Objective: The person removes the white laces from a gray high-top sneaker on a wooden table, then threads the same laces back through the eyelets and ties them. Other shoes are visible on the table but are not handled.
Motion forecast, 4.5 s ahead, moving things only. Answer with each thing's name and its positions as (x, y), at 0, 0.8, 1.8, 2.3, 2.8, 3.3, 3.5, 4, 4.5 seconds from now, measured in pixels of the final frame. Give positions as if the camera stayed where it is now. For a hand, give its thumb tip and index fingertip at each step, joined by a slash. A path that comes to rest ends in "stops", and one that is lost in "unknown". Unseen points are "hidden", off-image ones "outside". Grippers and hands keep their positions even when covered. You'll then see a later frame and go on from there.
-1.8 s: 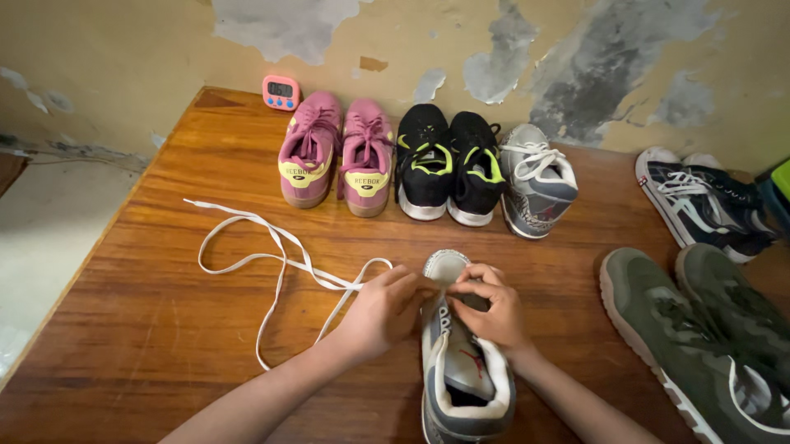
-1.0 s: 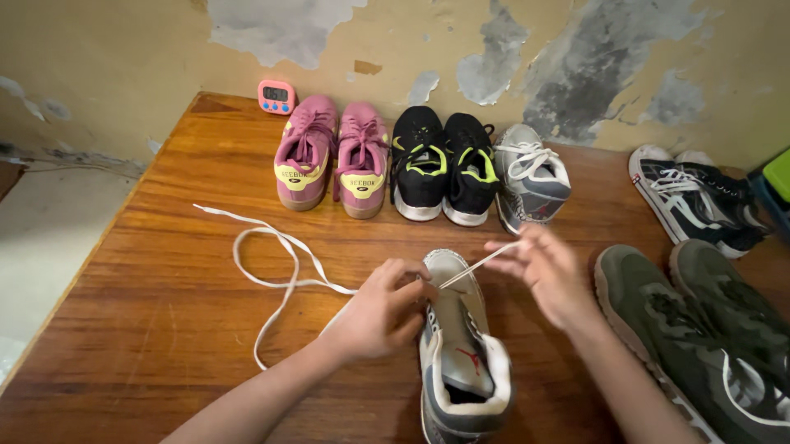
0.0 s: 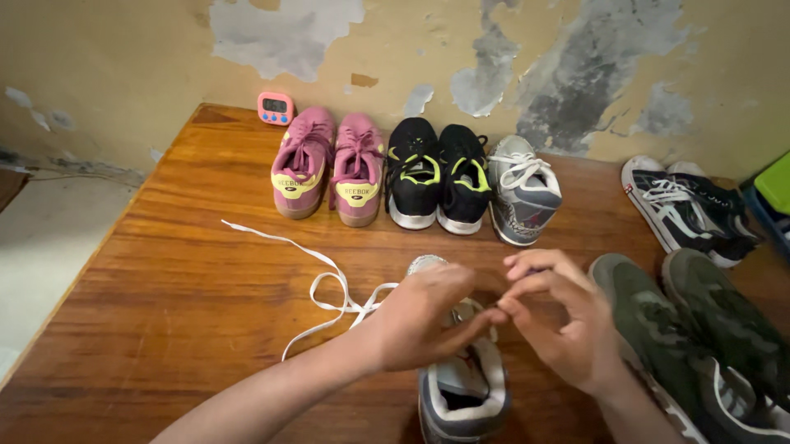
white shoelace: (336, 296) (361, 303) (341, 290) (339, 289) (338, 291) (470, 296) (352, 307) (360, 318) (465, 312)
left hand: (491, 319)/(481, 299) (360, 168)/(368, 155) (456, 296)/(458, 290) (457, 295)/(458, 290) (453, 309)/(475, 284) (450, 271)/(447, 245) (478, 317)/(487, 288) outside/(502, 381) outside/(494, 394)
right hand: (513, 303)/(517, 298) (453, 313)/(473, 312) (479, 300)/(468, 299) (486, 302)/(469, 296) (507, 260)/(502, 267) (685, 228)/(687, 231) (558, 278)/(556, 258) (503, 295)/(499, 297) (704, 249)/(703, 241)

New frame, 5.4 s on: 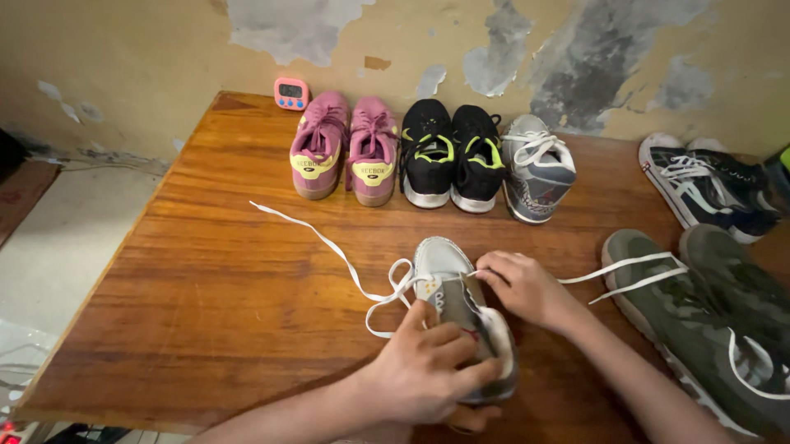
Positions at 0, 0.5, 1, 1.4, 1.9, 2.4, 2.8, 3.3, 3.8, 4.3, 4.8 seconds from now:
gray high-top sneaker: (463, 321) (422, 325) (431, 328) (431, 328) (431, 328) (431, 328) (431, 328) (431, 328) (431, 328) (431, 328) (429, 322)
white shoelace: (426, 277) (434, 270) (438, 270) (438, 269) (440, 275) (454, 262) (483, 261) (483, 176) (497, 146) (475, 252) (464, 243)
left hand: (495, 419)/(496, 368) (432, 402)/(434, 349) (308, 218)/(305, 207) (309, 215)/(307, 210) (370, 117)/(370, 89) (484, 201)/(486, 196) (507, 248)/(506, 213) (444, 176)/(447, 171) (452, 136)/(462, 130) (406, 255)/(413, 250) (398, 262)/(399, 255)
right hand: (480, 275)/(481, 268) (547, 245)/(546, 240) (623, 285)/(613, 272) (601, 301)/(593, 294) (562, 210)/(559, 197) (507, 194)/(506, 183) (540, 183)/(537, 178) unknown

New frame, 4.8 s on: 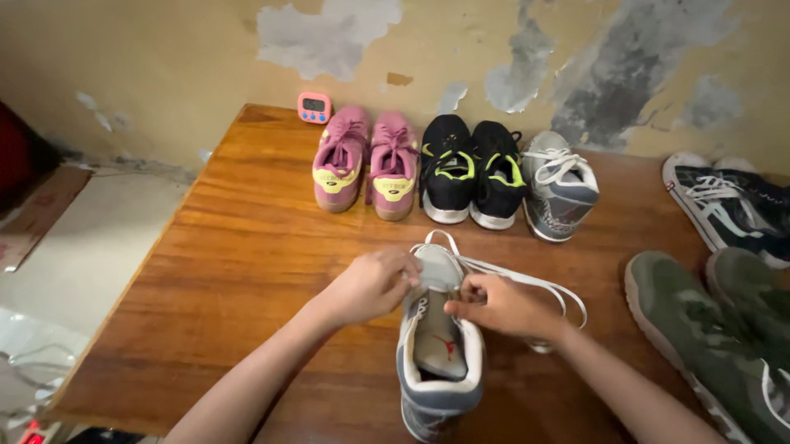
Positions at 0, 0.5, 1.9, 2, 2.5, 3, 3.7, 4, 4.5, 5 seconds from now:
white shoelace: (475, 264) (469, 258) (511, 266) (504, 267) (460, 246) (443, 252) (459, 248) (449, 245) (479, 226) (434, 180)
left hand: (409, 281)/(411, 274) (379, 253)/(377, 249) (434, 218)/(426, 220) (434, 233)/(428, 235) (440, 213)/(442, 214) (386, 165)/(390, 123) (409, 238)/(392, 239) (418, 237)/(403, 246) (467, 259)/(470, 237) (364, 144)/(375, 157)
right hand: (446, 307)/(467, 309) (463, 307)/(463, 311) (771, 97)/(743, 102) (633, 153)/(618, 164) (476, 267)/(472, 247) (590, 228)/(574, 220) (485, 263)/(486, 248) (463, 249)/(464, 241) (476, 234)/(474, 229) (548, 220)/(546, 222)

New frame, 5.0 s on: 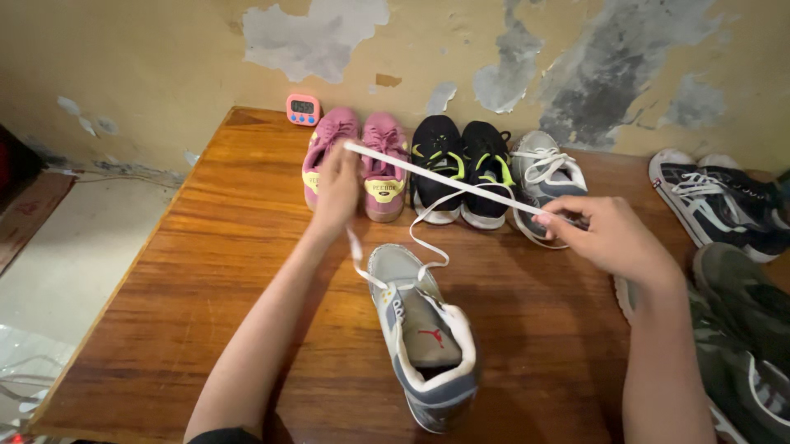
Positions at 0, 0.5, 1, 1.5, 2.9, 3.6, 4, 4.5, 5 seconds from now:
gray high-top sneaker: (427, 335) (427, 335) (427, 335) (427, 335) (445, 341) stops
white shoelace: (426, 179) (390, 157) (432, 216) (425, 235) (415, 241) stops
left hand: (353, 142)/(364, 155) (240, 116)/(241, 103) (471, 280)/(491, 225) (411, 196)/(413, 181) (447, 285)/(443, 276) (445, 307)/(447, 293) (446, 308)/(444, 294) (438, 294)/(436, 282) (444, 298)/(441, 287)
right hand: (542, 219)/(540, 220) (554, 208)/(539, 214) (462, 272)/(466, 274) (427, 304)/(441, 294) (470, 301)/(464, 299) (475, 303)/(463, 300) (472, 302)/(460, 293) (479, 309)/(461, 292) (482, 310)/(460, 292)

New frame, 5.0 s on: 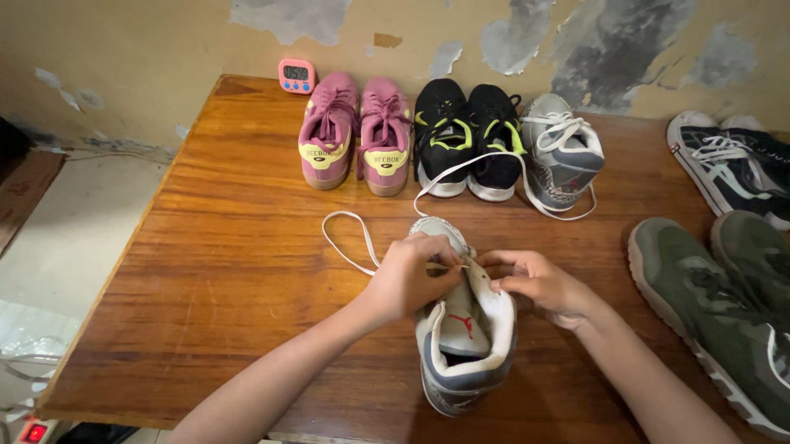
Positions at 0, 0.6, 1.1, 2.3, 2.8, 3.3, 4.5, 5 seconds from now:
white shoelace: (426, 218) (429, 219) (432, 224) (471, 267) (462, 258) (476, 268) (464, 257) (472, 255)
left hand: (456, 277)/(453, 266) (453, 272)/(447, 254) (457, 275)/(449, 246) (425, 243)/(432, 242) (427, 241)/(438, 239) (428, 242)/(438, 240) (420, 226)/(438, 233) (448, 268)/(432, 276)
right hand: (494, 288)/(471, 269) (484, 274)/(470, 265) (478, 270)/(476, 266) (734, 285)/(741, 287) (492, 281)/(491, 278) (595, 350)/(596, 372) (602, 169)/(608, 178) (679, 127)/(674, 125)

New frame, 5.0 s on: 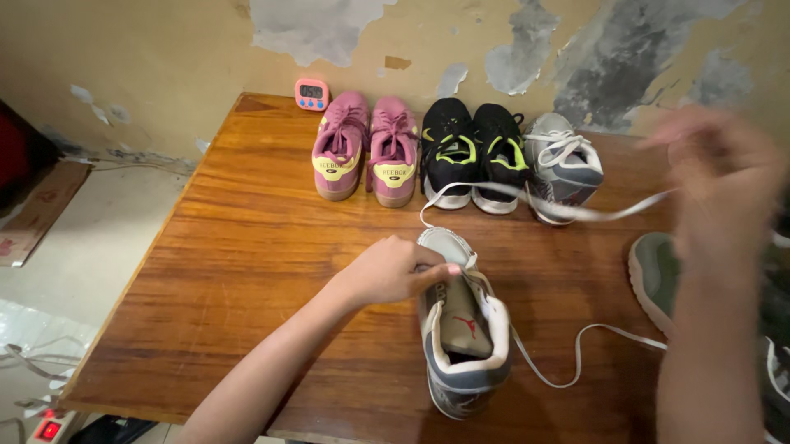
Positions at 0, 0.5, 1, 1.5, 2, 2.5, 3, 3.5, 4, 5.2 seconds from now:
gray high-top sneaker: (464, 324) (457, 326) (452, 327) (450, 329) (452, 327) (451, 328) (449, 330) (455, 330) (455, 325) (459, 321)
white shoelace: (475, 261) (464, 261) (455, 264) (452, 264) (457, 264) (446, 263) (442, 263) (467, 283) (451, 274) (444, 268)
left hand: (452, 274)/(436, 282) (419, 278)/(418, 260) (420, 268)/(419, 259) (420, 277)/(425, 268) (420, 273)/(426, 267) (422, 272)/(426, 267) (431, 277)/(431, 271) (421, 270)/(425, 272) (374, 255)/(379, 258) (360, 267)/(362, 249)
right hand: (673, 140)/(668, 138) (454, 274)/(452, 269) (445, 276)/(445, 265) (444, 279)/(438, 271) (447, 278)/(440, 269) (442, 284)/(463, 279) (441, 282)/(452, 274) (503, 268)/(511, 271) (496, 334)/(500, 317) (483, 273)/(482, 257)

